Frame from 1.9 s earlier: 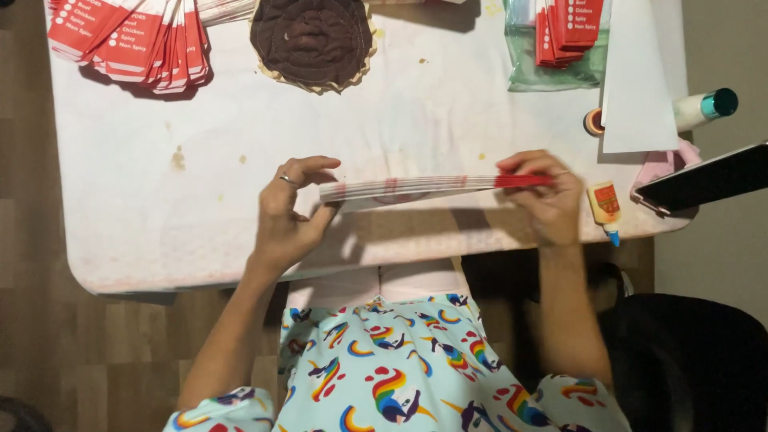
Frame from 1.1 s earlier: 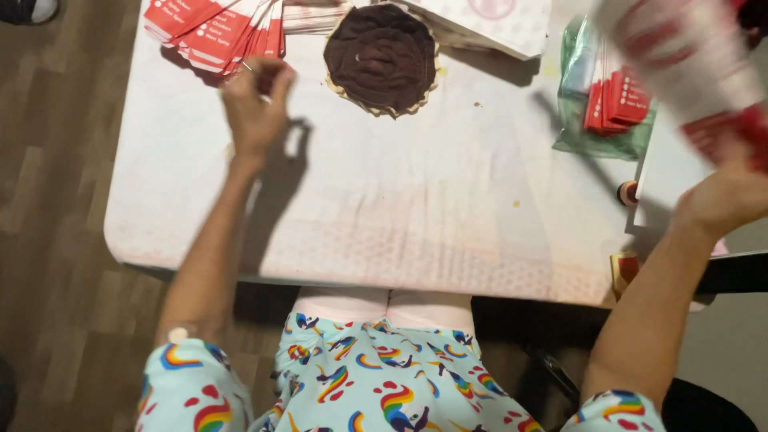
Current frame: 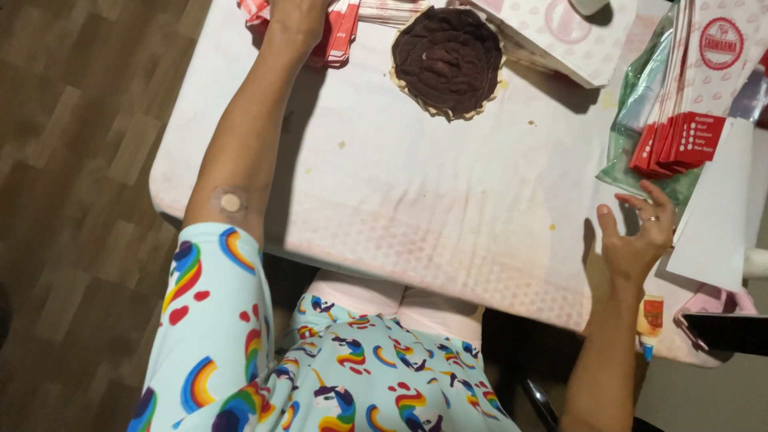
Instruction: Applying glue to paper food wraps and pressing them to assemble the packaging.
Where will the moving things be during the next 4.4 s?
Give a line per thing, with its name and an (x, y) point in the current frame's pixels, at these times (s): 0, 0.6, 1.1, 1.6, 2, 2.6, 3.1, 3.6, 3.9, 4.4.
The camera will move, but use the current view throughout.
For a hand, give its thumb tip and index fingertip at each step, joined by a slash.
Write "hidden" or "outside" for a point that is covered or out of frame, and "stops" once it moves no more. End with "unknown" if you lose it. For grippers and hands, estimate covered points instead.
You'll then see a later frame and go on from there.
red and white shawarma wrap: hidden (420, 143) (490, 238) (516, 251) (530, 246) (527, 248) (541, 249) (609, 268) (617, 271) (624, 284)
red and white shawarma wrap: hidden hidden (453, 204) (460, 212) (460, 212) (460, 212) (460, 212) (506, 226) (552, 241) (573, 256)
right hand: (609, 205)/(622, 196) (478, 256)/(481, 238) (468, 298)/(469, 271) (467, 337)/(477, 314) (495, 328)/(505, 313) (502, 317)/(511, 318) (490, 317)/(503, 298) (563, 332)/(576, 314) (578, 337)/(592, 320) (564, 339)/(579, 328)

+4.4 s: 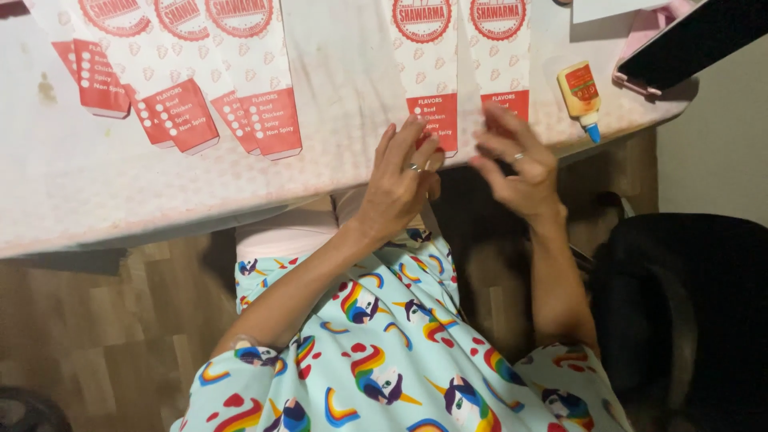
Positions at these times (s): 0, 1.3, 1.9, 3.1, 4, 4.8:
red and white shawarma wrap: (425, 48) (425, 54) (445, 50) (447, 49) stops
red and white shawarma wrap: (251, 48) (251, 48) (251, 48) (398, 51) (397, 63) (401, 59)
left hand: (437, 167)/(437, 136) (432, 158)/(439, 122) (453, 155)/(459, 111) (428, 136)/(403, 96) (412, 163)/(406, 158) (410, 161)/(421, 132)
right hand: (471, 155)/(477, 131) (487, 139)/(487, 120) (498, 138)/(507, 110) (435, 149)/(437, 119) (421, 160)/(427, 156) (455, 150)/(455, 128)

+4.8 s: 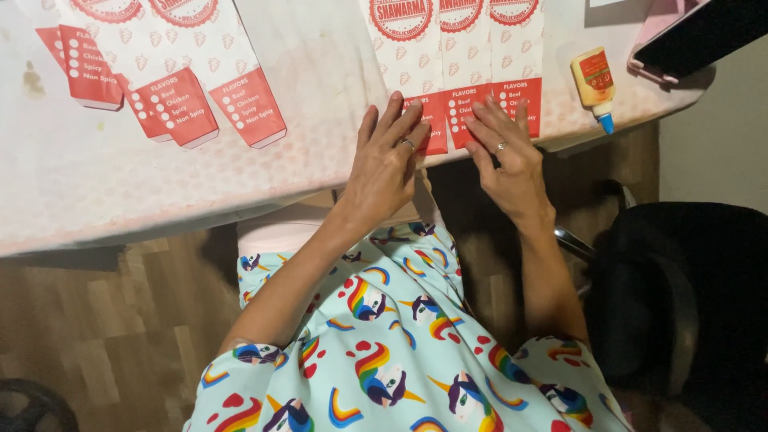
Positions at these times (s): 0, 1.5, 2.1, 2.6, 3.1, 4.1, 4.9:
red and white shawarma wrap: (216, 46) (349, 55) (351, 58) (351, 62) (347, 53) (355, 56) (356, 53)
red and white shawarma wrap: (144, 48) (144, 48) (144, 48) (144, 48) (144, 48) (283, 69) (292, 74)
left hand: (418, 153)/(429, 124) (383, 155)/(377, 140) (377, 172)/(374, 159) (373, 159)/(370, 150) (342, 152)/(346, 132) (365, 178)/(324, 127) (325, 181)/(319, 176)
right hand: (465, 142)/(465, 119) (409, 162)/(403, 140) (388, 172)/(392, 160) (384, 159)/(391, 156) (381, 160)/(377, 145) (384, 163)/(369, 145) (334, 177)/(341, 175)

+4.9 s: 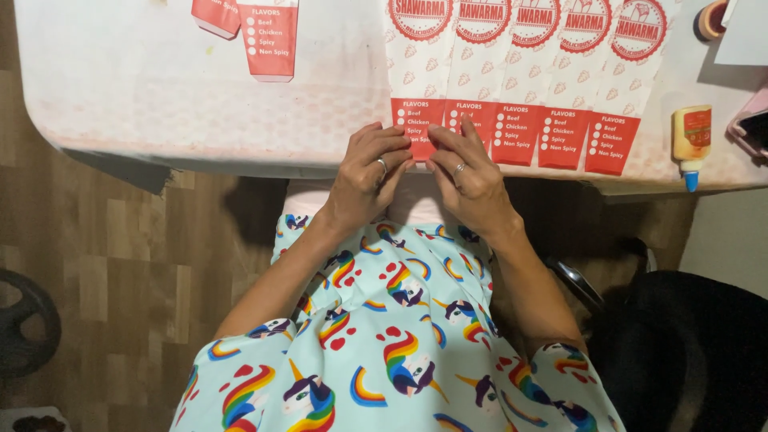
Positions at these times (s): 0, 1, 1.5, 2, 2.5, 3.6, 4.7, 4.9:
red and white shawarma wrap: (269, 12) (331, 37) (345, 43) (348, 46) (348, 47) (359, 39) (372, 37) (372, 37)
red and white shawarma wrap: (217, 10) (217, 10) (217, 10) (217, 10) (217, 10) (298, 35) (303, 44) (305, 43)
left hand: (416, 160)/(411, 155) (399, 156)/(359, 105) (375, 166)/(358, 124) (356, 165)/(352, 153) (352, 151)/(348, 144) (320, 138)/(315, 113) (300, 158)/(299, 153) (299, 148)/(292, 144)
right hand: (425, 159)/(432, 159) (428, 155)/(418, 140) (415, 155)/(404, 139) (367, 164)/(368, 156) (367, 153)/(372, 153) (370, 153)/(361, 138) (311, 158)/(317, 158) (314, 151)/(321, 152)

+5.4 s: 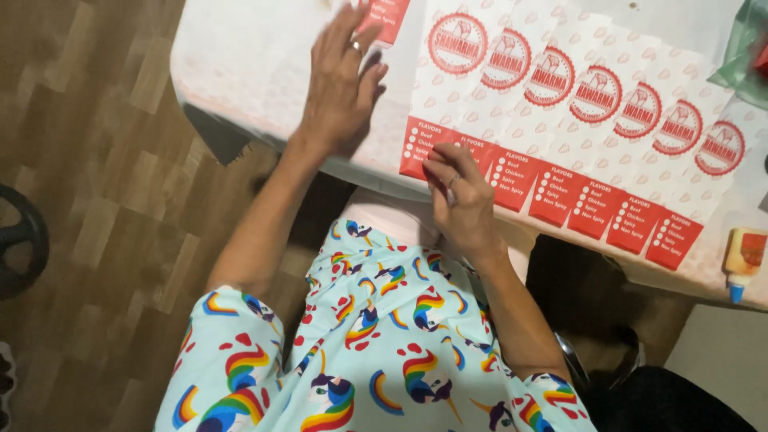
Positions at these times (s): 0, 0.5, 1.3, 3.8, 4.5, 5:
red and white shawarma wrap: (386, 12) (392, 11) (388, 41) (401, 60) stops
left hand: (384, 72)/(382, 39) (388, 166)/(379, 120) (359, 161)/(362, 146) outside unknown
right hand: (432, 175)/(426, 160) (429, 172)/(422, 155) (371, 167)/(376, 162) (393, 154)/(386, 143) (385, 156)/(380, 150) (394, 164)/(379, 151)

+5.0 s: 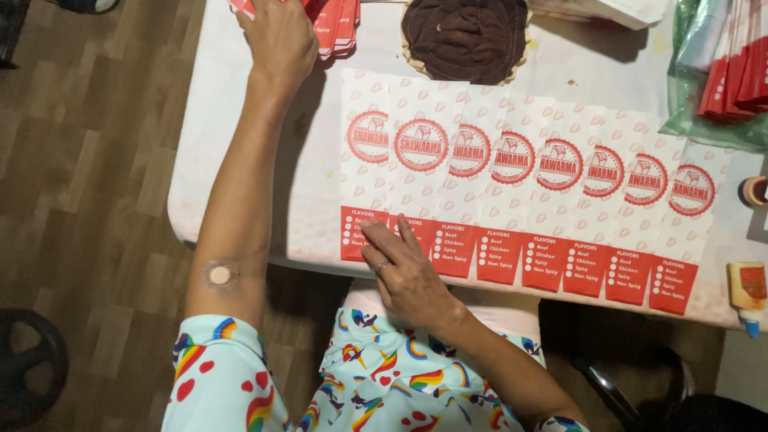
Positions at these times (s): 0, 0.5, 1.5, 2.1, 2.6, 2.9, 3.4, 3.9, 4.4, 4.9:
red and white shawarma wrap: hidden (293, 33) (316, 158) (323, 169) (318, 170) (319, 168) stops
left hand: (288, 31)/(295, 5) (284, 51)/(290, 44) (287, 215)/(280, 181) (313, 267)/(312, 249) (306, 264)/(305, 258) (309, 252)/(308, 247) (320, 255)/(314, 238) (323, 254)/(328, 235) (292, 251)/(288, 235) (275, 259)/(271, 239)
right hand: (382, 262)/(365, 254) (372, 264)/(359, 250) (314, 279)/(307, 248) (321, 271)/(323, 250) (317, 266)/(324, 262) (325, 254)/(331, 255) (346, 251)/(345, 239) (360, 266)/(360, 252) (319, 258)/(319, 249) (278, 262)/(280, 246)

